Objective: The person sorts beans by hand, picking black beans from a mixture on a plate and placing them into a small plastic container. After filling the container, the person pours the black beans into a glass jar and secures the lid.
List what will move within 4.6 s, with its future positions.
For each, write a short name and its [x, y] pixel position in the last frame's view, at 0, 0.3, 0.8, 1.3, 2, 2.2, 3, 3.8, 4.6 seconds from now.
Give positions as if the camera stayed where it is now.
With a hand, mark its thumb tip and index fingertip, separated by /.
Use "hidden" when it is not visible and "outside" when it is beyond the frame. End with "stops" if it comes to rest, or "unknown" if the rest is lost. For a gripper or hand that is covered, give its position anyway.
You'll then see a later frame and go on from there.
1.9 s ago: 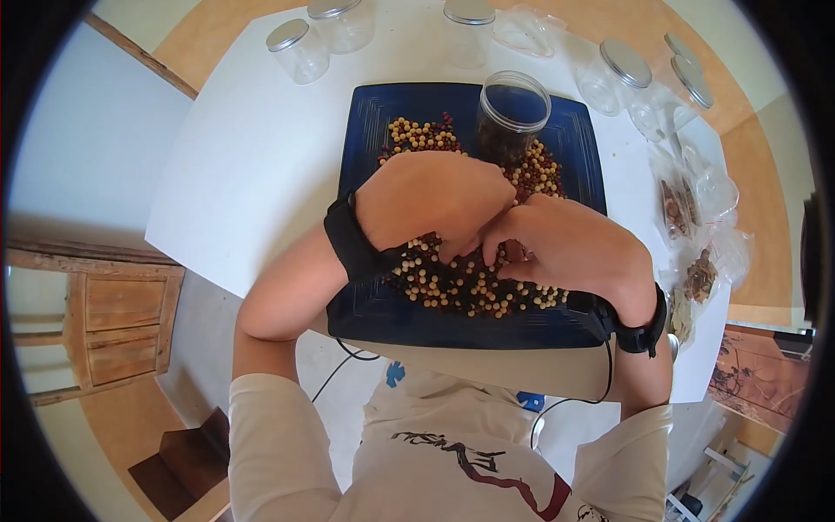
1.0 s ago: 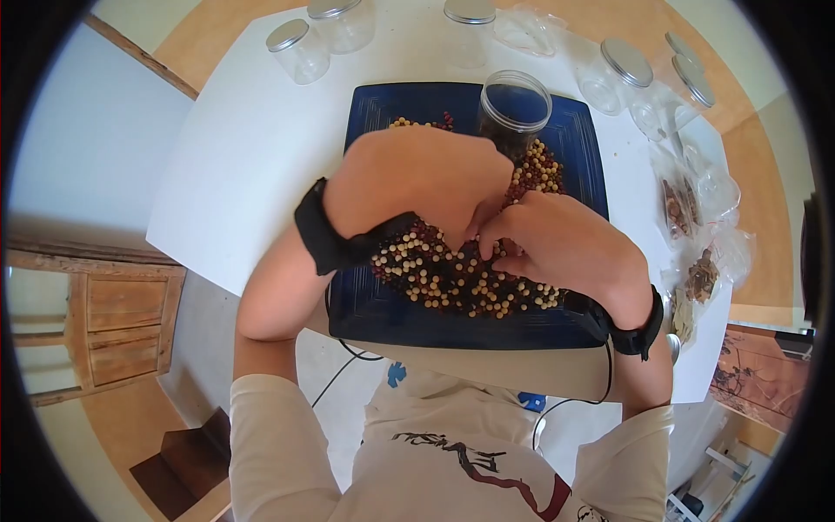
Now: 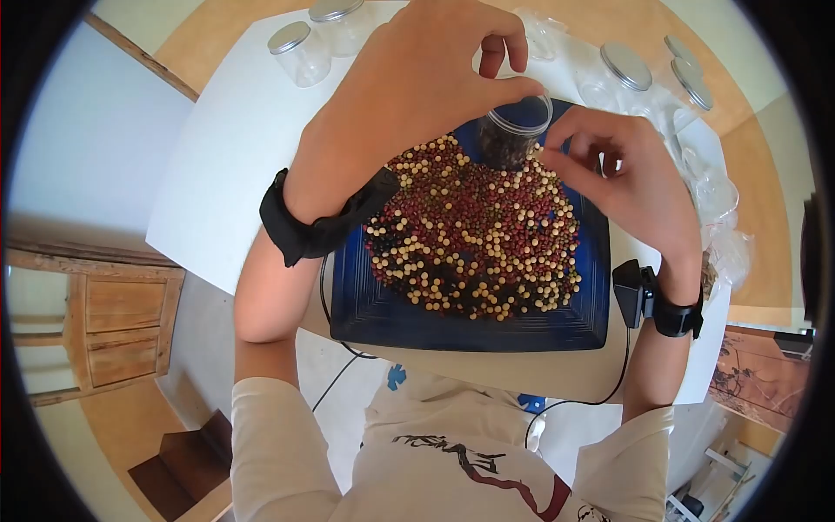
left hand: [535, 89]/[499, 71] [457, 158]/[457, 138] [454, 182]/[457, 169] [519, 166]/[505, 147] [473, 222]/[468, 211] [449, 236]/[448, 222] [475, 256]/[483, 257] [511, 133]/[516, 120] [477, 197]/[481, 183]
right hand: [551, 156]/[561, 152] [509, 212]/[509, 199] [511, 235]/[504, 216] [502, 267]/[495, 257] [501, 269]/[496, 260] [502, 274]/[497, 266] [546, 104]/[543, 87] [493, 269]/[493, 267] [555, 129]/[554, 123]

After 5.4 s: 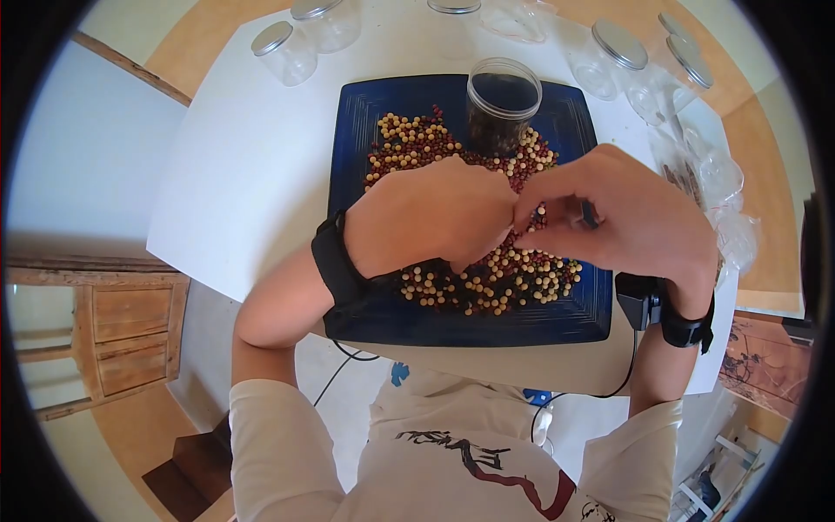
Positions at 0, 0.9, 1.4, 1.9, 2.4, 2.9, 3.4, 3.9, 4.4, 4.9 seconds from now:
left hand: [462, 250]/[472, 241] [463, 250]/[476, 235] [472, 174]/[478, 163] [498, 77]/[509, 61] [452, 179]/[452, 172] [481, 232]/[478, 238] [485, 240]/[479, 235] [468, 222]/[480, 214] [527, 96]/[532, 77] [511, 74]/[520, 48]
right hand: [532, 236]/[526, 219] [509, 258]/[495, 260] [502, 263]/[504, 261] [506, 267]/[507, 253] [544, 101]/[548, 94] [547, 115]/[550, 111] [530, 265]/[525, 254] [518, 278]/[517, 274] [507, 279]/[510, 270] [504, 255]/[506, 246]

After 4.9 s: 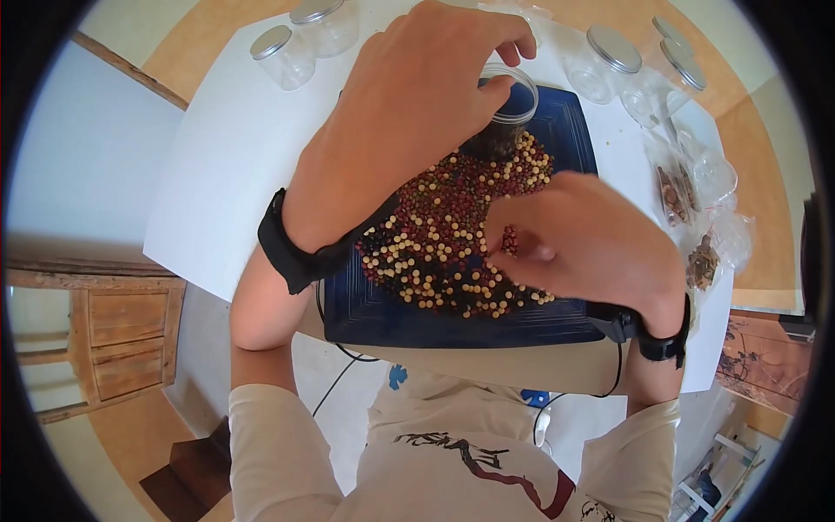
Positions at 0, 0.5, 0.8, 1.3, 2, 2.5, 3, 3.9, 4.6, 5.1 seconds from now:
left hand: [509, 80]/[518, 54] [464, 239]/[472, 239] [465, 244]/[474, 247] [456, 249]/[461, 245] [500, 185]/[494, 158] [502, 284]/[512, 272] [505, 282]/[508, 270] [482, 97]/[488, 81] [501, 73]/[501, 64] [499, 246]/[511, 246]
right hand: [503, 257]/[504, 248] [532, 98]/[542, 91] [534, 100]/[545, 97] [529, 220]/[532, 211] [523, 257]/[520, 245] [550, 210]/[543, 202] [551, 104]/[547, 75] [563, 147]/[555, 111] [555, 254]/[547, 237] [564, 272]/[549, 253]

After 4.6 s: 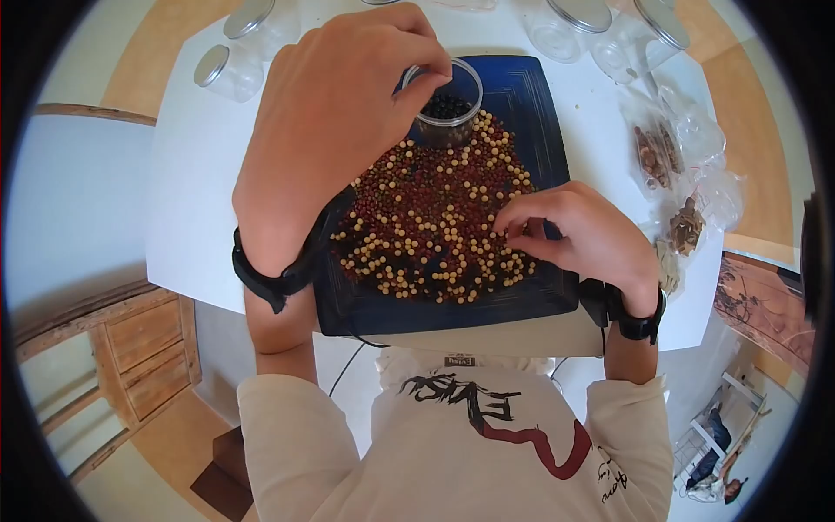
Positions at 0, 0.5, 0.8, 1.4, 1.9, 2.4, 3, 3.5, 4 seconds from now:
black bean: hidden hidden hidden [482, 100] [473, 81] hidden hidden hidden hidden
left hand: [430, 80]/[429, 69] [456, 244]/[469, 241] [477, 250]/[482, 250] [486, 259]/[478, 256] [488, 261]/[477, 256] [427, 121]/[427, 109] [438, 69]/[423, 56] [457, 131]/[443, 114] [479, 247]/[476, 253]
right hand: [514, 244]/[505, 228] [528, 255]/[511, 240] [532, 251]/[516, 236] [493, 105]/[494, 91] [488, 93]/[483, 68] [523, 200]/[509, 187] [506, 242]/[505, 241] [512, 244]/[503, 240] [484, 132]/[480, 117]

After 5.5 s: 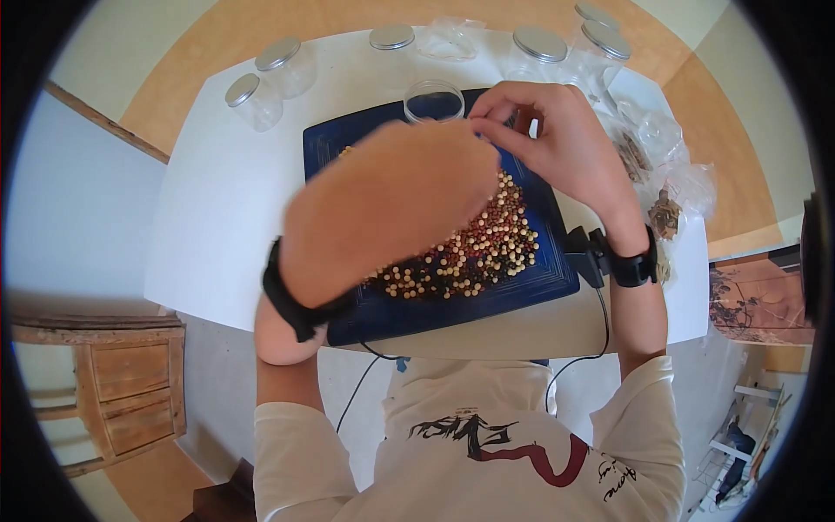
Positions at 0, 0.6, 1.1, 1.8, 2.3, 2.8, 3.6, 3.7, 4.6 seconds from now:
left hand: [457, 198]/[456, 199] [416, 82]/[411, 77] [459, 199]/[462, 190] [502, 247]/[501, 245] [490, 240]/[488, 236] [463, 197]/[464, 195] [431, 105]/[432, 96] [427, 95]/[427, 87] [483, 244]/[491, 239]
right hand: [483, 123]/[483, 111] [530, 228]/[530, 226] [523, 217]/[526, 214] [473, 113]/[480, 109] [497, 123]/[495, 114] [520, 252]/[509, 243] [513, 247]/[503, 238] [507, 239]/[500, 231] [475, 102]/[481, 93]

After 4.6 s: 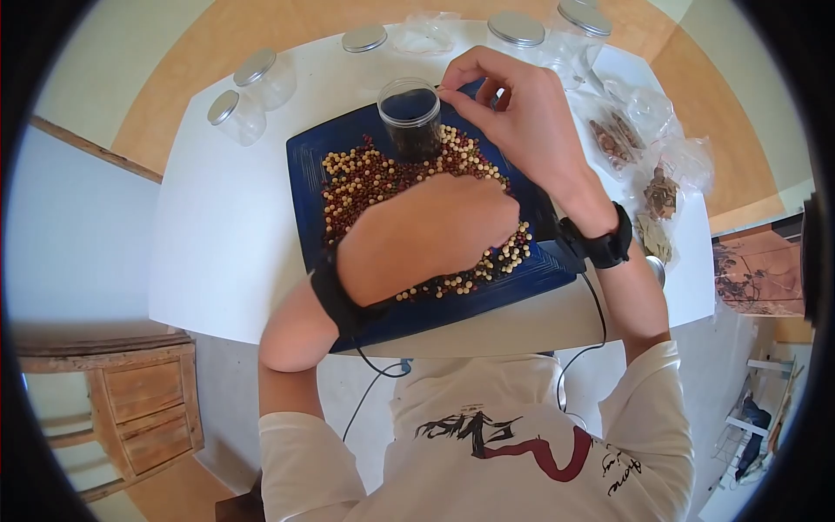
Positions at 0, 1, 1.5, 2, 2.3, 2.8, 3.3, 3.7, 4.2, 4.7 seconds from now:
left hand: [472, 240]/[480, 234] [437, 205]/[437, 189] [392, 97]/[393, 87] [384, 93]/[388, 78] [378, 89]/[384, 74] [380, 89]/[382, 79] [395, 114]/[391, 96] [455, 225]/[458, 214] [482, 251]/[471, 248] [454, 235]/[458, 223]
right hand: [447, 96]/[452, 86] [514, 241]/[501, 236] [503, 252]/[498, 247] [486, 234]/[481, 231] [463, 147]/[460, 140] [459, 92]/[459, 83] [443, 95]/[444, 78] [458, 85]/[453, 65] [476, 138]/[476, 122] [502, 229]/[500, 221]

